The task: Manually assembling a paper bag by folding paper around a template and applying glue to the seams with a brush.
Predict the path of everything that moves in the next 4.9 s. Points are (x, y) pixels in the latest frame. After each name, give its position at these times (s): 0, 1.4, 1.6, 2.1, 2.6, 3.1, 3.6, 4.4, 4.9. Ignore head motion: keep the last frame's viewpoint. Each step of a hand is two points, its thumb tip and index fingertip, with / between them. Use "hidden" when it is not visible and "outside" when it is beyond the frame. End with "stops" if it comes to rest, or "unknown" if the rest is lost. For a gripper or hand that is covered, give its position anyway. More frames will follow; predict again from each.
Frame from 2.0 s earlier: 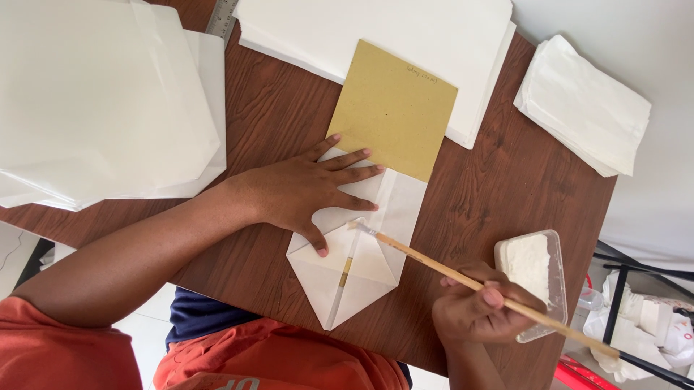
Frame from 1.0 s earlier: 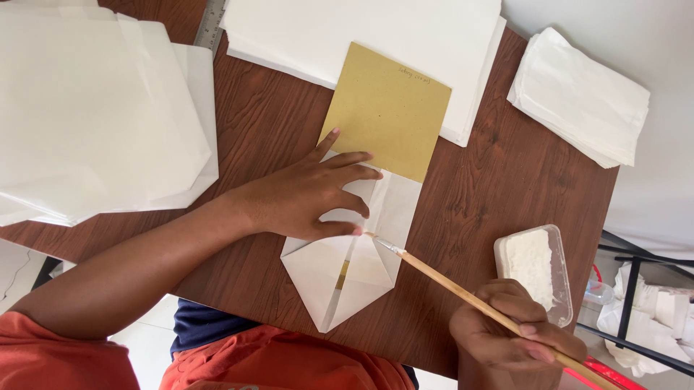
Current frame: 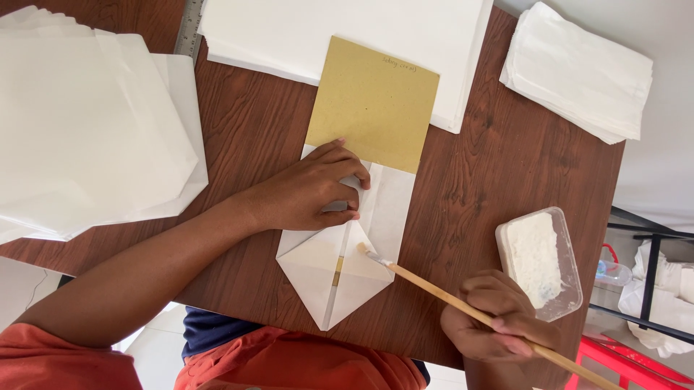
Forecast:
wooden glue brush: (492, 322) (472, 334) (466, 319) (501, 323) (503, 316) (497, 312) (469, 283) (511, 318) (533, 288)
right hand: (520, 342)/(507, 324) (479, 344)/(471, 331) (492, 347)/(483, 331) (513, 333)/(506, 324) (513, 324)/(497, 309) (501, 322)/(487, 306) (482, 287)/(474, 277) (518, 320)/(501, 306) (545, 297)/(515, 284)

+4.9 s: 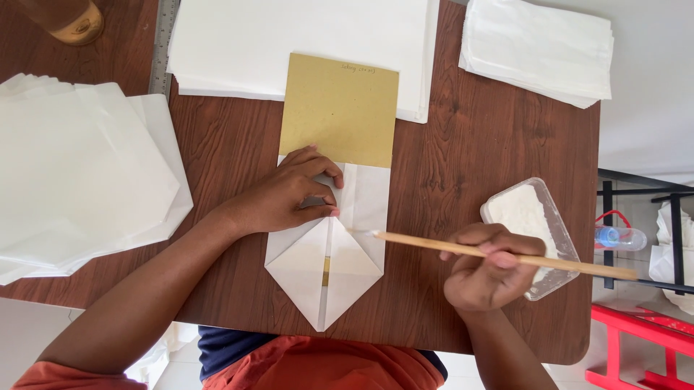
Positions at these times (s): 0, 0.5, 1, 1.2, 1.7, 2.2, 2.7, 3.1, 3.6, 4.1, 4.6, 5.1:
wooden glue brush: (492, 252) (461, 291) (541, 223) (555, 211) (539, 220) stops
left hand: (333, 212)/(329, 210) (338, 212)/(332, 214) (344, 201)/(339, 204) (336, 185)/(338, 184) (306, 161)/(299, 163) (316, 184)/(321, 187) (296, 246)/(297, 245) (290, 242)/(297, 239) (287, 242)/(295, 245) (284, 241)/(294, 244) (283, 242)/(291, 246) (294, 266)/(294, 262)
right hand: (512, 261)/(487, 255) (461, 300)/(455, 283) (561, 213)/(536, 224) (595, 180)/(577, 195) (583, 194)/(584, 209) (597, 211)/(595, 227) (352, 255)/(355, 242) (353, 249)/(355, 246) (351, 257)/(346, 252) (326, 265)/(319, 265) (322, 272)/(317, 275) (326, 289)/(330, 286)

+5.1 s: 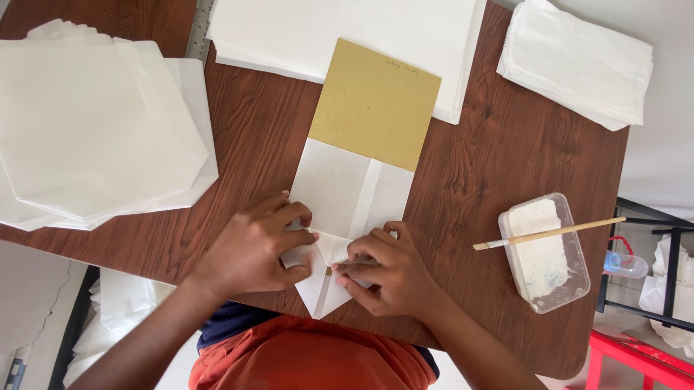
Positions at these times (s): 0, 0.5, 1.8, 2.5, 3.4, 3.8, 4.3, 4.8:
wooden glue brush: (550, 233) (550, 233) (550, 233) (550, 233) (561, 237) (602, 249) outside outside
white folded paper bag: (343, 223) (343, 225) (343, 230) (341, 190) (354, 147) stops
yellow cardboard template: (375, 105) (375, 105) (375, 106) (338, 40) (348, 39) stops
left hand: (309, 250)/(309, 245) (323, 248)/(316, 235) (317, 211)/(305, 174) (293, 190)/(304, 182) (339, 222)/(333, 199) (333, 218)/(324, 197) (297, 218)/(293, 202) (245, 161)/(244, 170)
right hand: (339, 275)/(342, 273) (361, 238)/(361, 225) (392, 240)/(391, 216) (416, 246)/(423, 216) (613, 220)/(590, 246) (657, 241)/(620, 239) outside outside

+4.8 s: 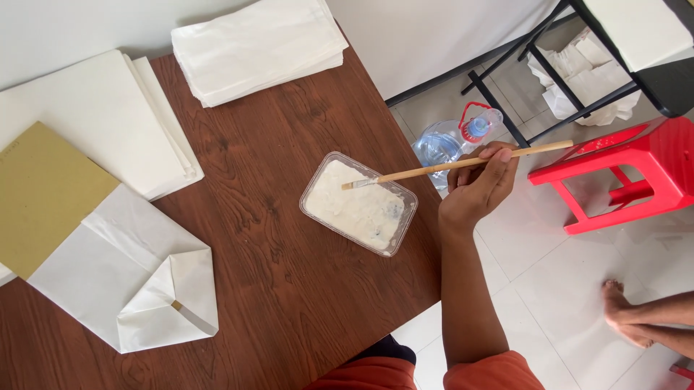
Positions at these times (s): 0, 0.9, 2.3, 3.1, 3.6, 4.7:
wooden glue brush: (458, 165) (441, 182) (442, 160) (287, 303) (294, 320) (292, 321)
white folded paper bag: (130, 273) (130, 273) (117, 297) (120, 309) stops
left hand: (126, 323)/(136, 328) (148, 341)/(124, 329) (150, 350)/(129, 304) (126, 352)/(132, 310) (126, 348)/(131, 310) (128, 346)/(131, 309)
right hand: (514, 159)/(486, 156) (480, 176)/(460, 177) (486, 148)/(464, 158) (276, 327)/(262, 316) (284, 346)/(274, 330) (270, 347)/(259, 337)

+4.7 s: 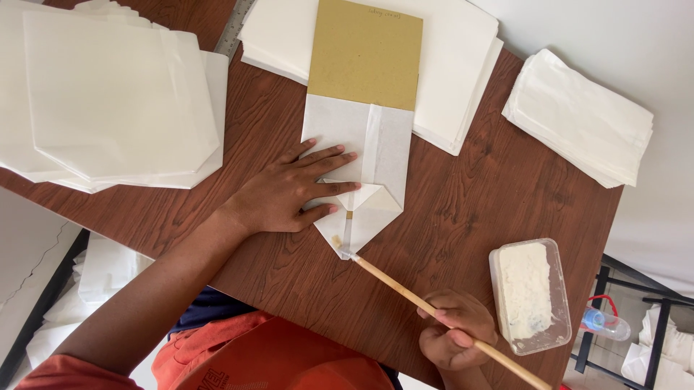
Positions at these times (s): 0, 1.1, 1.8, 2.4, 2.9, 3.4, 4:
wooden glue brush: (442, 317) outside outside (480, 342) (426, 337) (426, 338) (434, 325)
left hand: (336, 206)/(359, 188) (321, 182)/(330, 177) (333, 203)/(348, 189) (340, 217)/(365, 183) (333, 206)/(359, 183) stops
right hand: (462, 333)/(442, 311) outside/(681, 389) outside (516, 365)/(502, 344) (470, 372)/(454, 354) (479, 379)/(460, 357) (477, 369)/(467, 348)

